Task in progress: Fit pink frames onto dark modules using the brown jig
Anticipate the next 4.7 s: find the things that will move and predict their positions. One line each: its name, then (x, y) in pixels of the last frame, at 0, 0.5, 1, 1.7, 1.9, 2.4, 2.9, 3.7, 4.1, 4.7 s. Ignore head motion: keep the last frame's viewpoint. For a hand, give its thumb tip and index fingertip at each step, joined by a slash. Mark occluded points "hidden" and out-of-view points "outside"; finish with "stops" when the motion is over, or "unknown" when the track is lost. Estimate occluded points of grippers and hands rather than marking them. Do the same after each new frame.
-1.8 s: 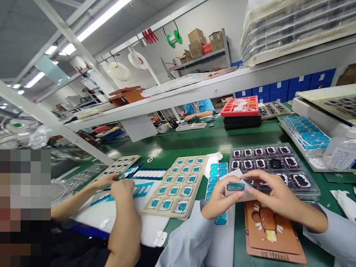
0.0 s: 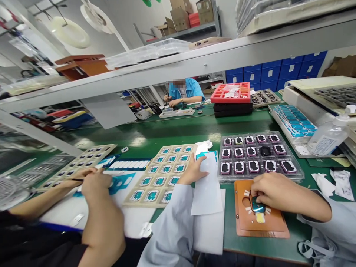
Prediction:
white backing sheet: (207, 185) (206, 177) stops
teal-filmed dark module: (258, 205) (256, 205) (256, 204) (257, 203) (256, 202) (253, 198) (254, 197) (252, 193) stops
pink watch frame: (270, 166) (270, 166) (270, 166) (270, 166) (270, 166) (269, 158) (266, 154) (256, 180) (256, 181) (248, 189)
left hand: (208, 175)/(206, 159) (196, 176)/(202, 165) (243, 203)/(246, 195) (254, 240)/(262, 211) (251, 234)/(261, 205) (249, 228)/(260, 206) (251, 226)/(258, 204) (252, 228)/(254, 199) (252, 225)/(255, 199) (254, 205)/(248, 184)
right hand: (263, 196)/(257, 202) (263, 194)/(255, 195) (264, 195)/(256, 192) (283, 172)/(265, 166) (283, 162)/(266, 160) (276, 169)/(265, 162) (271, 159)/(274, 158) (265, 193)/(261, 180) (268, 191)/(259, 181) (258, 200)/(252, 189)

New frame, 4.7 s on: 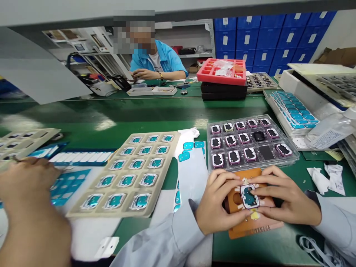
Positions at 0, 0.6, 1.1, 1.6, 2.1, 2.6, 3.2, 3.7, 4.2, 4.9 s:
white backing sheet: (192, 177) (192, 177) (197, 188) (193, 182) (192, 202) (204, 211) (191, 181) (183, 174) stops
teal-filmed dark module: (250, 197) (249, 197) (279, 162) (284, 155) (280, 155) (277, 162) (274, 166) (300, 176) (280, 181) (249, 152)
teal-filmed dark module: (184, 156) (184, 156) (188, 155) (186, 154) (179, 174) (183, 177) (177, 144) (182, 151) stops
pink watch frame: (250, 197) (250, 198) (299, 167) (312, 161) (304, 161) (287, 169) (279, 173) hidden (292, 190) (249, 153)
left hand: (253, 212)/(246, 186) (251, 218)/(247, 186) (200, 172)/(195, 155) (197, 143)/(192, 135) (197, 155)/(193, 153) (201, 200)/(185, 173) (187, 171)/(181, 152) unknown
right hand: (258, 206)/(252, 194) (256, 206)/(253, 197) (302, 161)/(278, 161) (316, 163)/(291, 160) (312, 164)/(291, 161) (291, 173)/(275, 167) (286, 179)/(269, 170) unknown

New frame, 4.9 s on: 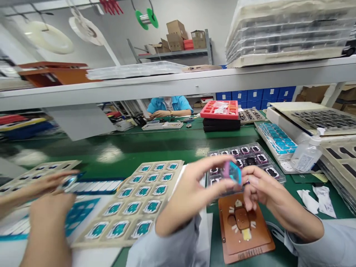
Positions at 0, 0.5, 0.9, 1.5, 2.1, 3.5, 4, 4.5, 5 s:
white backing sheet: (204, 234) (204, 234) (204, 234) (196, 208) (194, 212) outside outside hidden hidden
teal-filmed dark module: hidden (190, 157) (187, 156) (175, 160) stops
teal-filmed dark module: (185, 177) (185, 177) (185, 177) (189, 171) (192, 165) hidden hidden (243, 212) (245, 214)
pink watch frame: hidden (190, 157) (187, 156) (175, 160) stops
left hand: (236, 179)/(234, 158) (191, 153)/(191, 155) (193, 155)/(192, 154) (195, 174)/(190, 171) (193, 174)/(194, 169) outside unknown
right hand: (247, 176)/(239, 181) (234, 186)/(232, 197) (230, 199)/(236, 211) (247, 196)/(247, 194) (240, 194)/(230, 196) unknown

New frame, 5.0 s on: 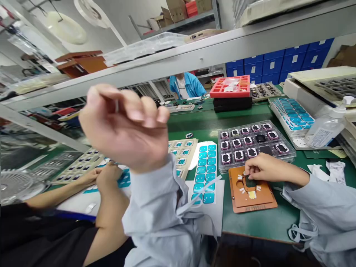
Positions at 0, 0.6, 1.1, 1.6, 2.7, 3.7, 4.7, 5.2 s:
teal-filmed dark module: (250, 180) (249, 188) (248, 184) (248, 184) (247, 183) (249, 181) stops
pink watch frame: (252, 153) (252, 153) (252, 153) (252, 154) (252, 170) (247, 177) (268, 154) (248, 178)
left hand: (114, 79)/(146, 86) (245, 171)/(247, 170) (238, 154)/(238, 155) (241, 153)/(239, 155) (245, 211)/(249, 183) (250, 192)/(244, 172) (247, 199)/(250, 186) (249, 195)/(242, 182)
right hand: (252, 177)/(248, 177) (249, 177)/(248, 179) (263, 151)/(258, 145) (256, 160)/(249, 157) (265, 178)/(258, 177) (255, 187)/(252, 178) (279, 152)/(271, 161) (255, 191)/(255, 182)

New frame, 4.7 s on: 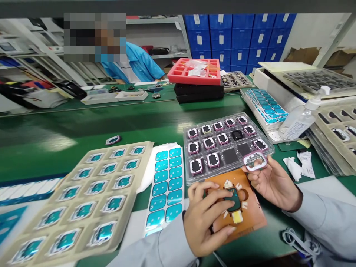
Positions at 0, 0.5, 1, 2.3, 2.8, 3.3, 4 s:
teal-filmed dark module: (233, 200) (233, 200) (232, 200) (236, 209) (257, 177) (222, 191) (157, 128)
pink watch frame: (255, 162) (232, 200) (231, 200) (237, 209) (258, 178) (222, 192) (157, 128)
left hand: (232, 227)/(234, 206) (234, 223)/(222, 203) (233, 215)/(227, 188) (239, 252)/(234, 188) (231, 227)/(233, 193) (223, 202)/(219, 196) (171, 137)/(168, 136)
right hand: (266, 156)/(256, 167) (241, 213)/(240, 200) (239, 212)/(238, 201) (243, 222)/(239, 196) (270, 178)/(250, 170) (244, 205)/(238, 183) (244, 206)/(234, 199)

